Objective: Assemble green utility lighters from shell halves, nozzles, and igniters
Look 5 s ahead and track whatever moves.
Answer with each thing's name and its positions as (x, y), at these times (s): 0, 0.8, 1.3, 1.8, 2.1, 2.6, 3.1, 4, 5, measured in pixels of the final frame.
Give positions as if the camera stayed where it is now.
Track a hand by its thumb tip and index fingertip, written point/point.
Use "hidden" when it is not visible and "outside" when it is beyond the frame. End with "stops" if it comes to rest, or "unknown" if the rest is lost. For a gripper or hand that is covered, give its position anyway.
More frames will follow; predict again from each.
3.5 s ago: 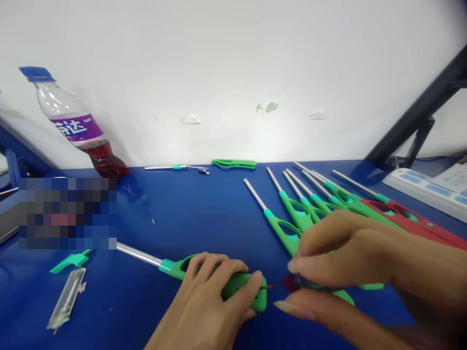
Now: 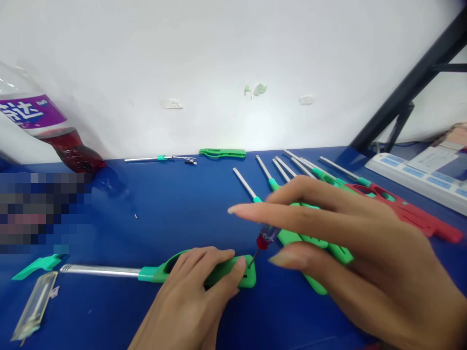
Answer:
right hand: (268, 242)/(236, 221) (253, 248)/(238, 247) (258, 240)/(229, 225) (273, 236)/(229, 213) (261, 243)/(236, 220) (260, 249)/(234, 221) (257, 249)/(229, 225) (275, 242)/(234, 224) (260, 246)/(238, 238)

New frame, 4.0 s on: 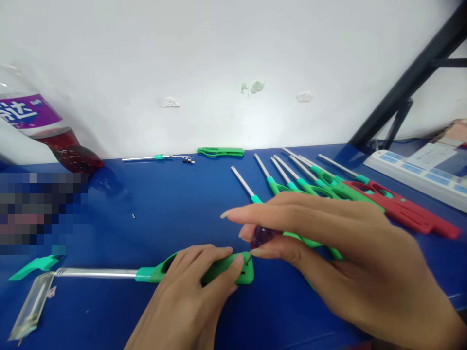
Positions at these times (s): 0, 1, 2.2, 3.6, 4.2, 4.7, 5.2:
assembled green utility lighter: (163, 272) (165, 267) (167, 264) (170, 270) (177, 269) (189, 256) (238, 239)
small screwdriver with clear and red handle: (256, 243) (253, 241) (255, 224) (289, 215) (284, 216) (282, 215) (281, 212)
left hand: (223, 278)/(245, 261) (223, 273)/(245, 266) (215, 277)/(246, 255) (250, 286)/(255, 265) (257, 297)/(261, 274) (252, 295)/(265, 278) (264, 307)/(283, 301)
right hand: (270, 239)/(227, 222) (254, 243)/(232, 236) (253, 209)/(235, 184) (289, 195)/(260, 179) (287, 196)/(256, 181) (283, 198)/(253, 180) (280, 200)/(252, 185)

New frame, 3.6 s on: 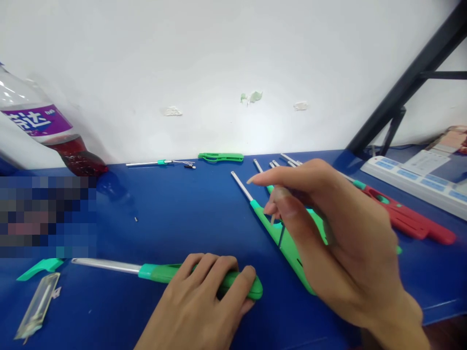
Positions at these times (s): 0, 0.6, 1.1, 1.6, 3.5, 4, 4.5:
assembled green utility lighter: (171, 273) (177, 272) (188, 260) (236, 244) (254, 233) stops
small screwdriver with clear and red handle: (286, 220) (282, 220) (279, 219) (277, 216) (219, 232) stops
green lighter shell half: (221, 156) (221, 156) (221, 156) (221, 156) (219, 156) (222, 160) (188, 145)
green lighter shell half: (221, 159) (221, 159) (221, 159) (221, 159) (220, 160) (222, 163) (190, 151)
left hand: (247, 288)/(253, 268) (254, 298)/(259, 277) (249, 297)/(263, 281) (261, 309)/(280, 304) unknown
right hand: (282, 200)/(255, 186) (280, 201)/(251, 187) (276, 203)/(248, 187) (273, 205)/(248, 191) (229, 165)/(230, 156) (231, 170)/(229, 161) (203, 162)/(212, 159)

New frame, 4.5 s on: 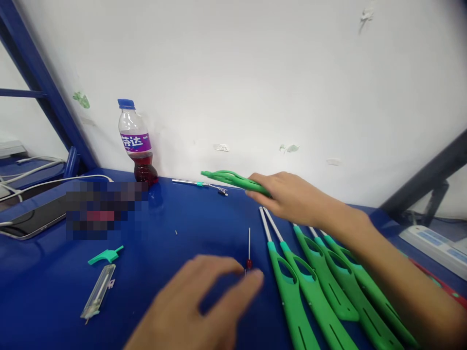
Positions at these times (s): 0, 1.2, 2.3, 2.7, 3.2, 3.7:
green lighter shell half: (237, 179) (221, 245) (213, 265) stops
green lighter shell half: (237, 184) (239, 214) (247, 218) stops
metal nozzle with teal collar and igniter: (200, 184) (200, 184) (200, 184) (200, 185) (204, 185) (204, 201)
clear lighter fuel tank: (98, 291) (98, 291) (98, 291) (118, 274) (138, 256) (130, 253)
left hand: (229, 296)/(262, 280) (188, 249)/(194, 249) (108, 289)/(96, 296) (102, 287)/(111, 296) (127, 260)/(136, 267) (127, 224)/(146, 214)
right hand: (248, 196)/(253, 193) (239, 212)/(255, 222) (224, 196)/(223, 188) (207, 194)/(208, 186) (212, 190)/(214, 182) (226, 195)/(228, 195)

